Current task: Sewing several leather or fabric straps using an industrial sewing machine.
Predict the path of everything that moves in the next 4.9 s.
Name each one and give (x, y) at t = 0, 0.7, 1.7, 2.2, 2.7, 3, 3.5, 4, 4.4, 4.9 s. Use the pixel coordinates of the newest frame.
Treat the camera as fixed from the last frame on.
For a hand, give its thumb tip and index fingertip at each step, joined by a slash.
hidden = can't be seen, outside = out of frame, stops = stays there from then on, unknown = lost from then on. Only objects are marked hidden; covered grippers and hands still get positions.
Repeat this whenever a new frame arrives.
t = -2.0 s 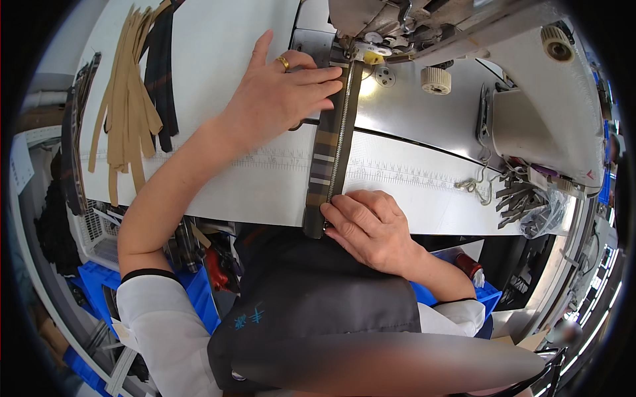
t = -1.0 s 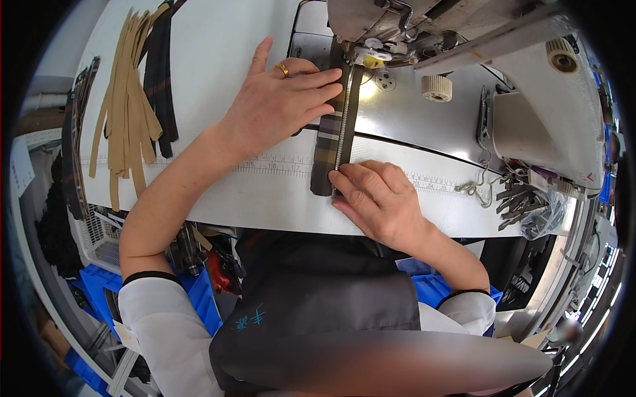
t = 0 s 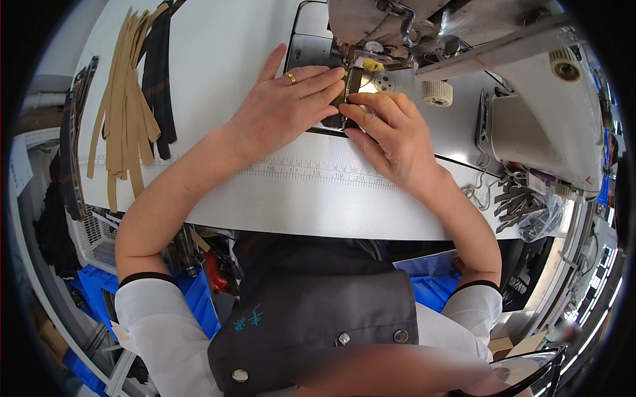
olive zipper with plaid trim: (345, 89) (349, 77) (352, 67) (355, 74) (348, 65) (345, 59) (339, 50) (346, 28) (217, 148) (414, 137)
left hand: (325, 112)/(337, 87) (307, 100)/(335, 85) (330, 77)/(341, 69) (321, 76)/(343, 70) (317, 84)/(334, 76) (307, 74)/(333, 64) (310, 66)/(329, 59) outside (250, 142)/(268, 111) (148, 150)/(143, 145)
right hand: (353, 133)/(347, 108) (360, 115)/(350, 98) (391, 97)/(386, 81) (376, 67)/(368, 67) (364, 96)/(352, 80) (360, 92)/(356, 70) (395, 111)/(393, 94) (404, 106)/(402, 91) (323, 165)/(293, 174) (418, 117)/(419, 121)

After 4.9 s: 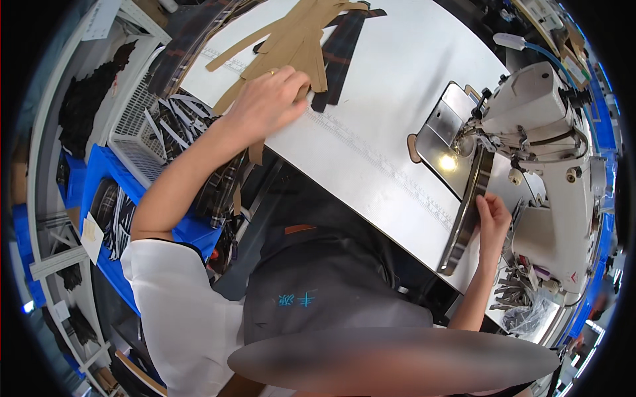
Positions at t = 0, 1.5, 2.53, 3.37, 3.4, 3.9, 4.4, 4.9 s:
olive zipper with plaid trim: (469, 208) (469, 214) (437, 220) (432, 198) (432, 197) (430, 199) (429, 201) (421, 201)
tan fabric strip: (260, 124) (373, 223) (407, 198) (394, 212) (395, 211) (399, 205) (402, 201) (398, 200)
left hand: (304, 93)/(300, 87) (365, 238)/(409, 209) (429, 168)/(451, 147) (433, 147)/(444, 143) (434, 147)/(444, 144) (435, 149)/(450, 144) (433, 148)/(450, 145) (437, 151)/(450, 146)
right hand: (479, 196)/(477, 199) (492, 191)/(484, 163) (466, 208)/(473, 188) (459, 182)/(461, 168) (459, 182)/(460, 168) (459, 181)/(457, 166) (458, 182)/(456, 166) (437, 179)/(450, 158)

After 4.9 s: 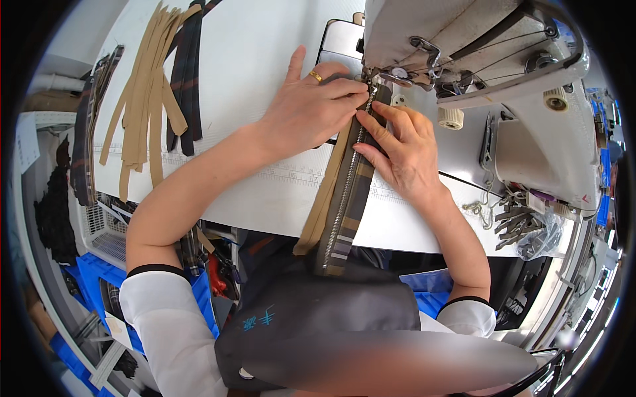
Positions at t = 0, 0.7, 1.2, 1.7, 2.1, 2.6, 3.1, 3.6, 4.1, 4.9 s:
dark plaid fabric strip: hidden hidden hidden hidden hidden hidden hidden (179, 82) (266, 174) (320, 193)
left hand: (347, 111)/(360, 97) (347, 117)/(354, 98) (352, 119)/(359, 98) (186, 150)/(182, 143) (159, 111)/(165, 90) outside outside (193, 34)/(187, 36) (251, 211)/(260, 193) (329, 129)/(361, 104)

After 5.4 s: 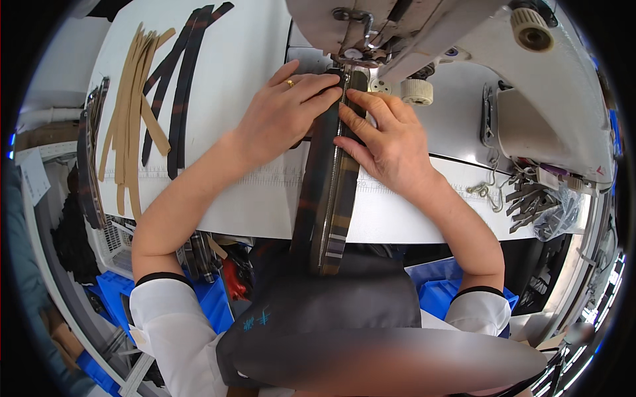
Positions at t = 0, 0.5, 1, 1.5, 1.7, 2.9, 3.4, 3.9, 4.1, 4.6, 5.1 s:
tan fabric strip: (306, 183) (306, 183) (306, 183) (306, 183) (306, 183) (306, 183) (306, 183) (316, 164) (317, 163) (311, 177) (311, 177)
dark plaid fabric strip: (317, 171) (306, 165) (306, 162) (308, 163) (310, 164) (322, 178) (304, 172) (300, 169) (299, 168) (291, 171) (309, 170)
left hand: (311, 107)/(336, 89) (302, 98)/(329, 84) (303, 95)/(331, 85) (302, 98)/(332, 84) (305, 108)/(333, 87) (319, 111)/(344, 88) (301, 107)/(322, 90) (297, 107)/(326, 92) (295, 107)/(326, 92) (301, 110)/(330, 89) (309, 103)/(333, 88)
right hand: (343, 140)/(344, 108) (338, 144)/(343, 110) (338, 143)/(343, 109) (338, 144)/(343, 110) (339, 142)/(345, 110) (353, 126)/(347, 100) (352, 129)/(345, 103) (350, 130)/(341, 103) stops

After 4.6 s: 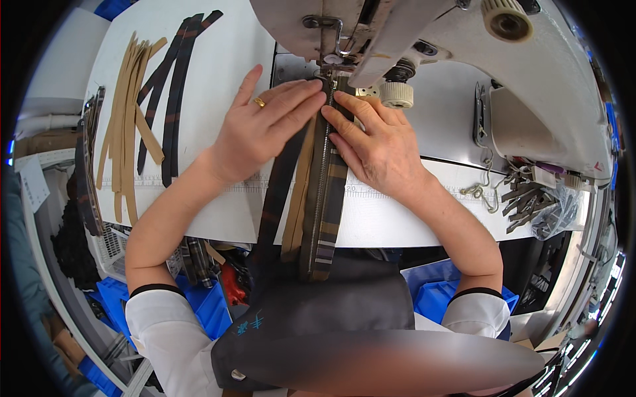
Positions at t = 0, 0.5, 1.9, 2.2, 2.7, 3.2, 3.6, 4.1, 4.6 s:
tan fabric strip: (301, 184) (301, 184) (299, 232) (299, 233) (300, 235) (299, 237) (298, 233) (297, 224) (301, 228)
dark plaid fabric strip: (281, 179) (299, 177) (300, 176) (302, 176) (302, 178) (303, 177) (302, 176) (298, 178) (305, 181)
left hand: (289, 117)/(317, 96) (298, 110)/(321, 94) (297, 106)/(320, 94) (301, 106)/(321, 94) (299, 114)/(323, 95) (298, 116)/(325, 94) (296, 109)/(323, 96) (296, 109)/(324, 95) (300, 118)/(327, 96)

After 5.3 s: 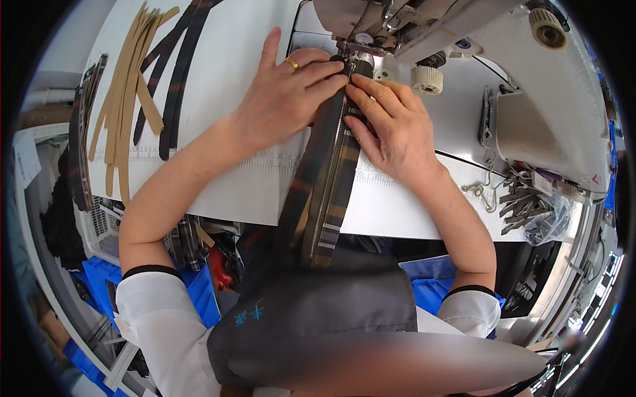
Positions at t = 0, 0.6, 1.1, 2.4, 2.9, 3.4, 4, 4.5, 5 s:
olive zipper with plaid trim: (334, 167) (335, 166) (334, 164) (337, 162) (338, 163) (341, 160) (341, 157) (341, 149) (341, 150)
tan fabric strip: (302, 217) (306, 210) (307, 205) hidden hidden hidden hidden hidden hidden
dark plaid fabric strip: (311, 163) (308, 161) (308, 158) (316, 160) (318, 161) (320, 160) (320, 156) (320, 149) (320, 150)
left hand: (313, 91)/(340, 77) (308, 89)/(336, 83) (307, 89)/(336, 85) (319, 98)/(336, 86) (311, 105)/(342, 85) (312, 103)/(343, 81) (309, 101)/(344, 80) (308, 94)/(346, 72) (315, 97)/(343, 77)
right hand: (351, 119)/(353, 89) (351, 120)/(353, 89) (364, 141)/(367, 117) (359, 107)/(357, 81) (356, 106)/(355, 78) (357, 101)/(357, 74) (359, 99)/(358, 72) (376, 89)/(363, 62) (379, 94)/(360, 58)

